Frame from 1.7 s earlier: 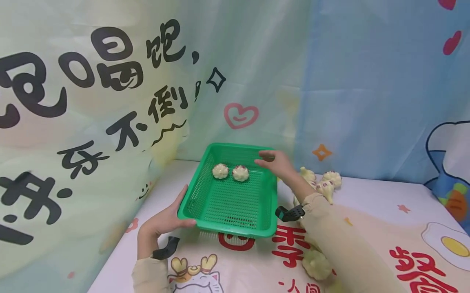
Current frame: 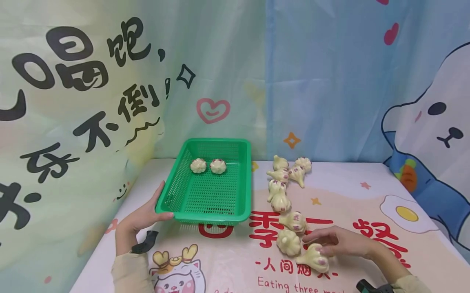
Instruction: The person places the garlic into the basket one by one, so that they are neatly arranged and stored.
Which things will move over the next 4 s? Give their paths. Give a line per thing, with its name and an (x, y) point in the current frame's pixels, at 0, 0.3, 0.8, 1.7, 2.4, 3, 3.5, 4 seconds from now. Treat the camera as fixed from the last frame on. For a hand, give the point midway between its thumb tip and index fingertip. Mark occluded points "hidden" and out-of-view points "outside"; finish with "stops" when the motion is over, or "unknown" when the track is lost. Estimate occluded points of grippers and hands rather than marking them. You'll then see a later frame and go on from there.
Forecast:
garlic bulb: (316, 257) (316, 257) (316, 259) (314, 266) (313, 267) (313, 267) (312, 265) (312, 262)
right hand: (314, 239) (316, 242) (322, 242) (316, 249) (317, 255) (314, 255) (315, 253) (316, 248)

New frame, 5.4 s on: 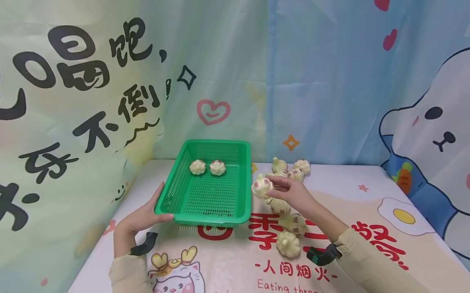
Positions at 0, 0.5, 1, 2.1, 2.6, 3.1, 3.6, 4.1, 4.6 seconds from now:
garlic bulb: (262, 187) (248, 173) (233, 165) (230, 161) (230, 162) (228, 166) stops
right hand: (272, 183) (257, 169) (242, 161) (237, 160) (239, 159) (237, 163) (234, 163) (234, 161) (229, 152)

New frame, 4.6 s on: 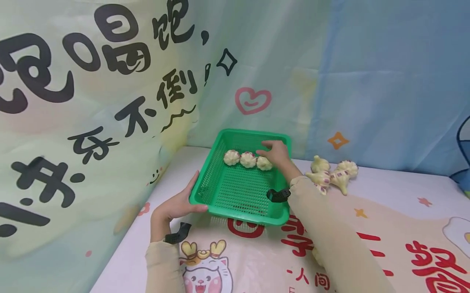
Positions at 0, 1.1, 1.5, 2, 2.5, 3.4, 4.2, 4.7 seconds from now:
garlic bulb: (318, 256) (318, 256) (318, 256) (321, 252) (315, 247) (308, 242) (307, 234) (308, 221)
right hand: (264, 147) (341, 225) (339, 257) (329, 257) (322, 250) (317, 244) (318, 236) (319, 223)

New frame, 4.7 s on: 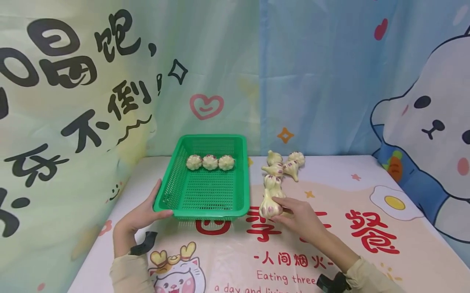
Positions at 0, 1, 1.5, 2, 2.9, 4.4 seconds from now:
garlic bulb: (269, 208) (236, 173) (224, 160) (209, 157) (200, 171) (194, 177)
right hand: (277, 207) (244, 171) (231, 157) (218, 155) (208, 171) (205, 177)

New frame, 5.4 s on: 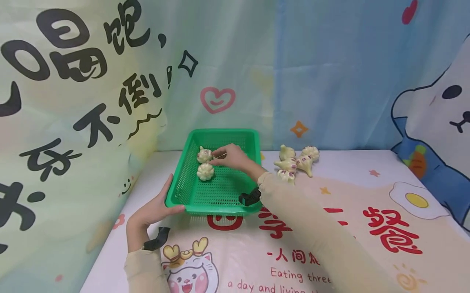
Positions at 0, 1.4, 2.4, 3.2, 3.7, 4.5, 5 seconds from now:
garlic bulb: (307, 212) (307, 212) (310, 216) (310, 216) (308, 209) (301, 194) (295, 184)
right hand: (218, 159) (311, 201) (312, 209) (312, 210) (312, 204) (307, 190) (301, 181)

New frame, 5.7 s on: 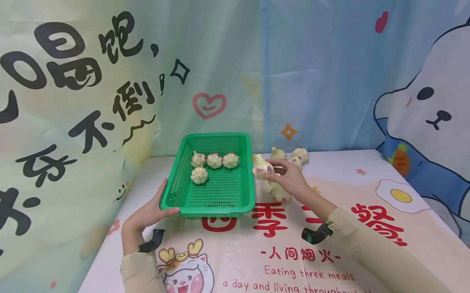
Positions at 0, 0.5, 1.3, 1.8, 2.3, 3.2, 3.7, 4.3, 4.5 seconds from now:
garlic bulb: (263, 169) (242, 166) (232, 160) (228, 161) (225, 161) (220, 167) (218, 173) (217, 177) (216, 177)
right hand: (269, 167) (248, 162) (237, 157) (234, 156) (231, 157) (225, 164) (228, 170) stops

